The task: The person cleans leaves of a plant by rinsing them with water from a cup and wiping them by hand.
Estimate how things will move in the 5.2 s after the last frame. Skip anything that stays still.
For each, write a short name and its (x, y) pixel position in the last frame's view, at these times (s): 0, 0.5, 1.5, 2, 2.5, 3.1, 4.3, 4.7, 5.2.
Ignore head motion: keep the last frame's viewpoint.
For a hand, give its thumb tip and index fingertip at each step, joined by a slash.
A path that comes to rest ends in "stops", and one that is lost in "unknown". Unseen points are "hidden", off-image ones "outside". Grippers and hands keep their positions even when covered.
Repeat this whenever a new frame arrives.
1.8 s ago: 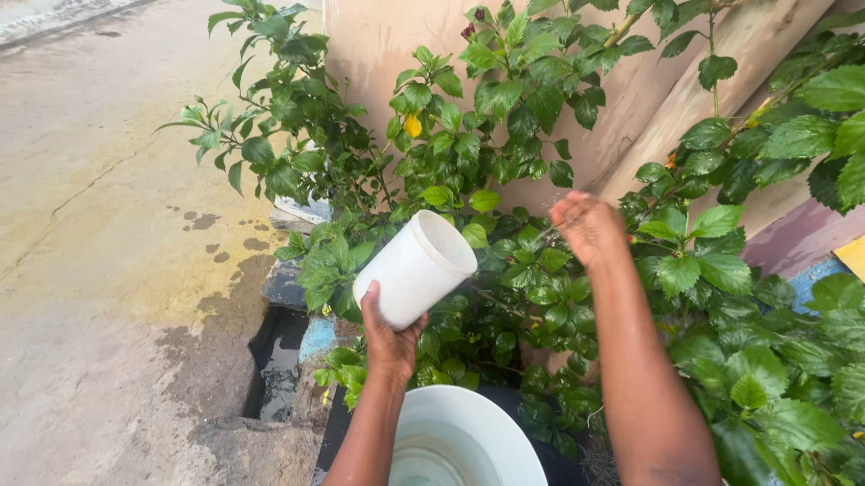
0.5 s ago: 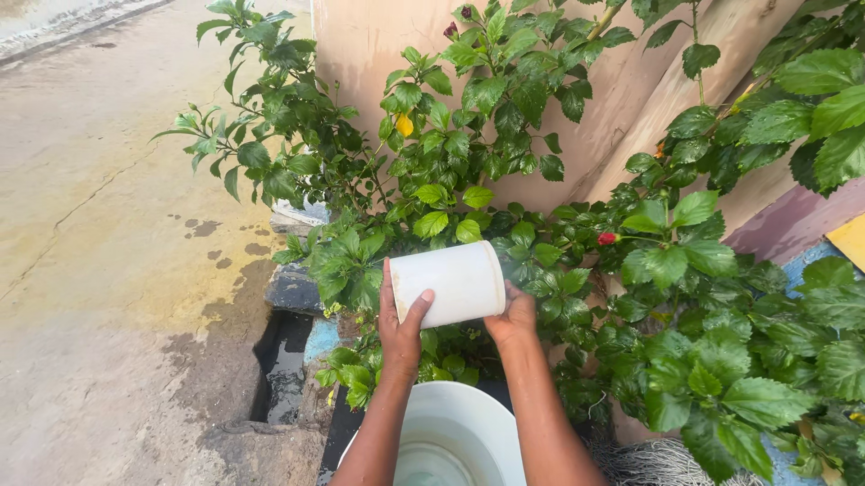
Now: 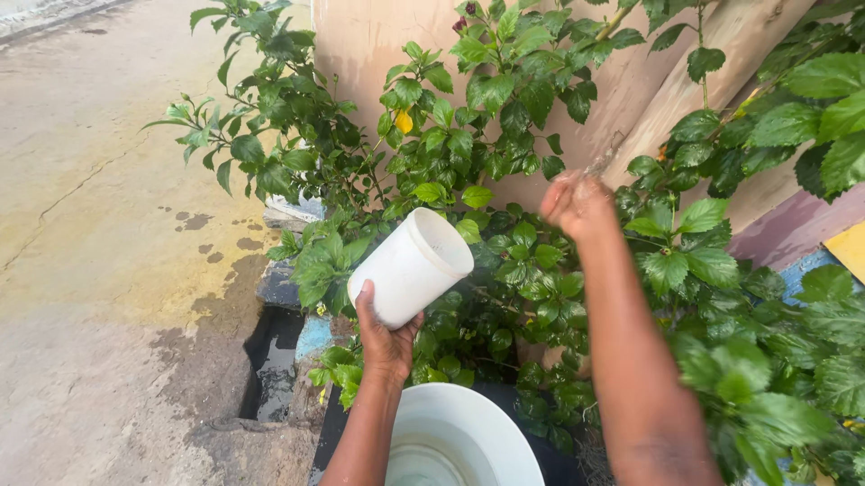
white plastic cup: (411, 267) (412, 269) (436, 283) (341, 265) (357, 263) (433, 285) (438, 284) (410, 270) (406, 267)
left hand: (364, 285)/(385, 276) (365, 285)/(384, 278) (413, 294)/(379, 263) (296, 307)/(323, 274) (313, 300)/(326, 279) (409, 297)/(382, 267) (419, 297)/(378, 264) (363, 292)/(381, 276) (356, 289)/(377, 278)
right hand: (577, 169)/(573, 175) (564, 228)/(577, 217) (491, 271)/(475, 258) (493, 219)/(477, 229) (465, 254)/(456, 248) (493, 272)/(480, 262) (490, 267)/(475, 257) (592, 200)/(572, 205) (568, 211)/(562, 211)

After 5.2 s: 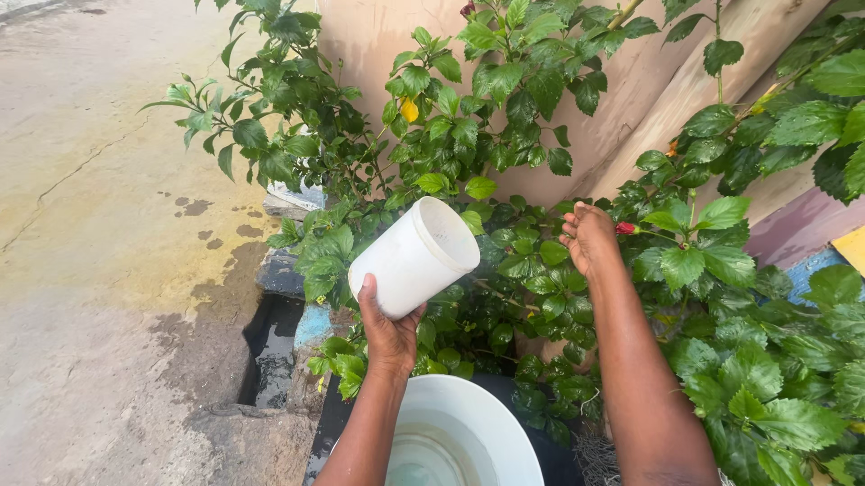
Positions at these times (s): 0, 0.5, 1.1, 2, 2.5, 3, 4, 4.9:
white plastic cup: (415, 257) (419, 259) (457, 272) (416, 259) (439, 261) (463, 259) (456, 263) (469, 263)
left hand: (365, 278)/(385, 268) (372, 280)/(388, 267) (437, 290)/(391, 248) (371, 280)/(388, 266) (397, 280)/(396, 271) (463, 356)/(489, 313) (428, 342)/(511, 313) (435, 310)/(416, 279)
right hand: (580, 205)/(573, 205) (576, 218)/(574, 213) (509, 263)/(494, 247) (478, 254)/(464, 236) (461, 282)/(482, 248) (465, 281)/(488, 277) (455, 284)/(480, 276) (464, 282)/(488, 282)

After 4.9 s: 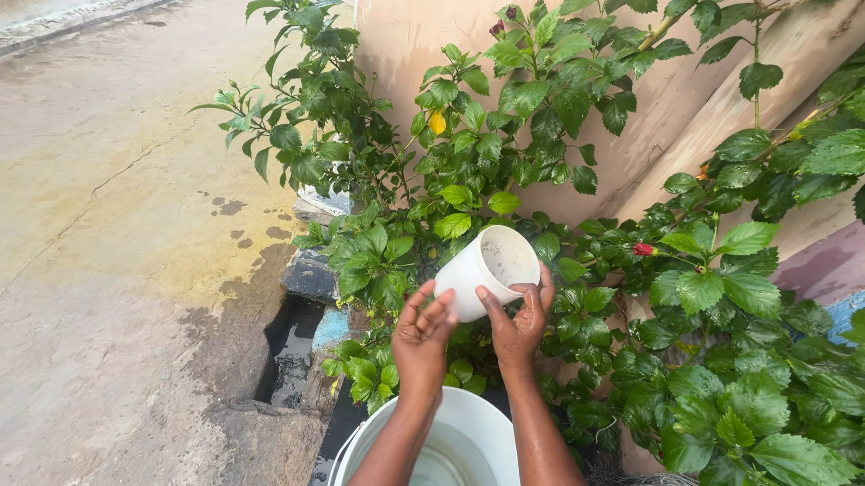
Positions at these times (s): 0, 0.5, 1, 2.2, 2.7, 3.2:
white plastic cup: (488, 273) (463, 275) (460, 296) (426, 276) (448, 286) (433, 279)
left hand: (451, 315)/(435, 285) (403, 287)/(425, 285) (422, 294)/(421, 285) (381, 291)/(393, 282) (406, 292)/(412, 282) (376, 289)/(404, 283)
right hand: (482, 291)/(505, 292) (481, 302)/(501, 298) (552, 288)/(533, 290) (530, 260)/(511, 258) (530, 274)/(523, 273) (633, 207)/(626, 197)

